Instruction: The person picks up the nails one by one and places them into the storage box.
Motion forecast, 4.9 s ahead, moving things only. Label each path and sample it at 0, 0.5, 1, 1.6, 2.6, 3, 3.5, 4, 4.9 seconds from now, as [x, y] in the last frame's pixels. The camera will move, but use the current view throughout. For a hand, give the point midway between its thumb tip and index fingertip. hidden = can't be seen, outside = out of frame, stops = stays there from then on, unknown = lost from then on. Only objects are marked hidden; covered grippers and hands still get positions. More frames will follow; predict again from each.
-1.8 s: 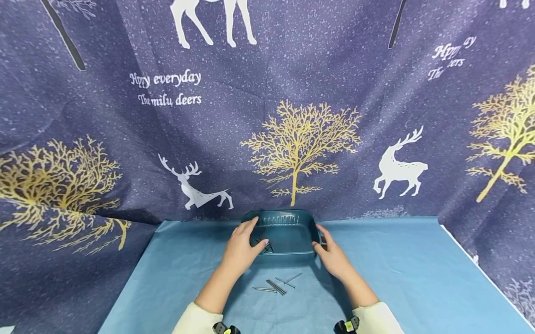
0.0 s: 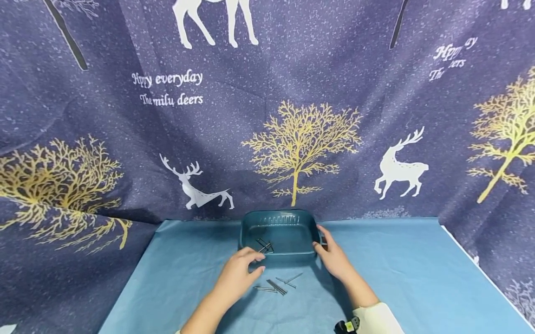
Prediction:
steel nail: [263, 289] [263, 289] [266, 289] [267, 290] [267, 290] [267, 289] [268, 284] [269, 279] [262, 249]
left hand: [264, 265] [264, 286] [263, 292] [262, 294] [261, 293] [262, 292] [264, 287] [264, 283] [257, 256]

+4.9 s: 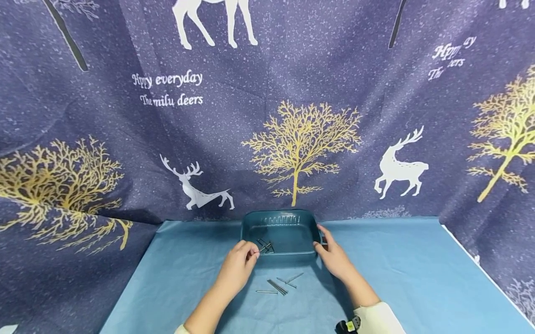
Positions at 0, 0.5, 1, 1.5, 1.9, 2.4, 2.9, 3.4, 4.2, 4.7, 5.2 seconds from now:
steel nail: [262, 249] [263, 233] [263, 225] [263, 222] [271, 247] [271, 247] [271, 247] [271, 247] [271, 247] [271, 247] hidden
left hand: [258, 256] [259, 241] [260, 233] [261, 228] [259, 218] [260, 220] [259, 227] [259, 236] [261, 249] [266, 272] [265, 292]

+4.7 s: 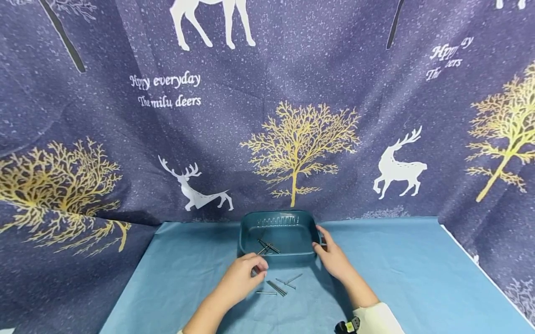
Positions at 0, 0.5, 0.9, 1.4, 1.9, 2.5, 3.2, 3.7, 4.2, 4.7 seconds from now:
steel nail: [266, 293] [266, 293] [266, 293] [269, 295] [270, 295] [270, 295] [269, 294] [269, 292] [270, 287] [271, 280]
left hand: [265, 273] [264, 293] [262, 296] [263, 299] [263, 300] [262, 299] [263, 298] [263, 297] [263, 294] [265, 286]

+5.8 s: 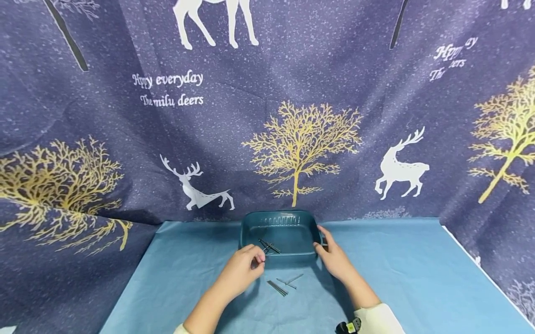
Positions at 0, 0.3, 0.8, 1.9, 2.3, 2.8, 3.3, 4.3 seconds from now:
steel nail: [266, 247] [266, 240] [263, 231] [263, 247] hidden hidden hidden hidden
left hand: [262, 266] [262, 257] [259, 239] [260, 222] [259, 220] [260, 223] [258, 232] [241, 231]

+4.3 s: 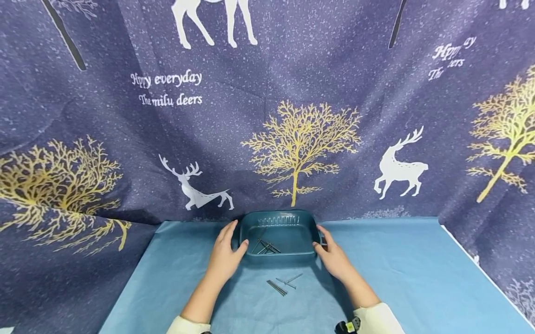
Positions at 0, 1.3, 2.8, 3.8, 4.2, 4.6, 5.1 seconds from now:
right hand: [316, 235] [316, 235] [317, 229] [315, 226] [310, 231] [304, 241] [299, 258]

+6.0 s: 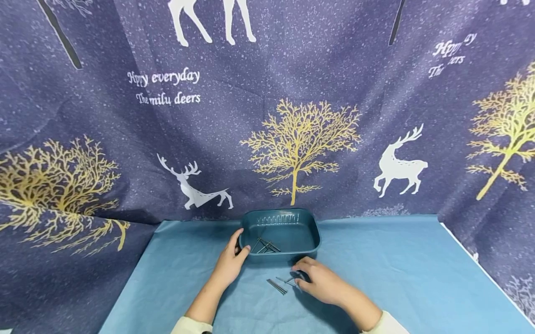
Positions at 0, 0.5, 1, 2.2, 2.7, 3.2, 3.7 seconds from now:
steel nail: [293, 278] [293, 280] [293, 285] [292, 276] [293, 255] [298, 239] [300, 232]
right hand: [291, 278] [296, 285] [300, 289] [298, 278] [300, 262] [305, 246] [306, 239]

